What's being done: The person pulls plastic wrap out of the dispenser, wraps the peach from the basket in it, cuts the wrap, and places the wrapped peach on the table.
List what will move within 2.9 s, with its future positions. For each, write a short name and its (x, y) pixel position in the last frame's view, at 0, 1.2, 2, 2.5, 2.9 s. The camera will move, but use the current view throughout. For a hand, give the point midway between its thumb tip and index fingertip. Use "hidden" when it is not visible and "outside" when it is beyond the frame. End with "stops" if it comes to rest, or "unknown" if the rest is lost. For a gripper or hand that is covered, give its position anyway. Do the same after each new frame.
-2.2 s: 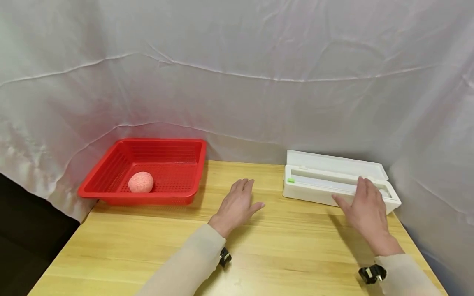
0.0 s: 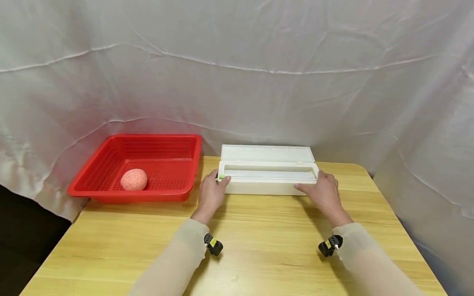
white plastic wrap dispenser: (268, 173) (256, 168) stops
left hand: (227, 172) (215, 170) (213, 171) (213, 189) (228, 177)
right hand: (309, 178) (294, 172) stops

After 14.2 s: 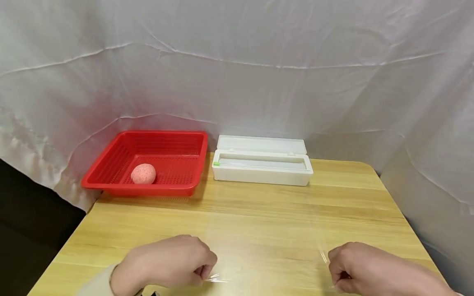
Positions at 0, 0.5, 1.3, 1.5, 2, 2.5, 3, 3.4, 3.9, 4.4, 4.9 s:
left hand: (196, 274) (200, 279) (202, 279) (202, 281) (200, 285) (223, 233) (222, 235) (223, 233) (223, 231) (218, 231) (220, 215)
right hand: (346, 286) (330, 291) (318, 285) (318, 286) (319, 286) (300, 238) (300, 236) (298, 235) (292, 231) (289, 236) (285, 229)

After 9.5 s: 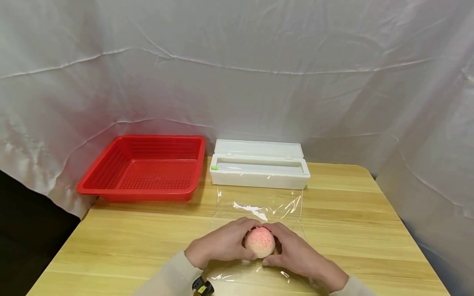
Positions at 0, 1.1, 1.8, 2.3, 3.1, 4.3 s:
left hand: (261, 243) (259, 253) (246, 265) (238, 282) (238, 265) (263, 245)
right hand: (261, 245) (260, 254) (263, 250) (280, 280) (282, 271) (283, 256)

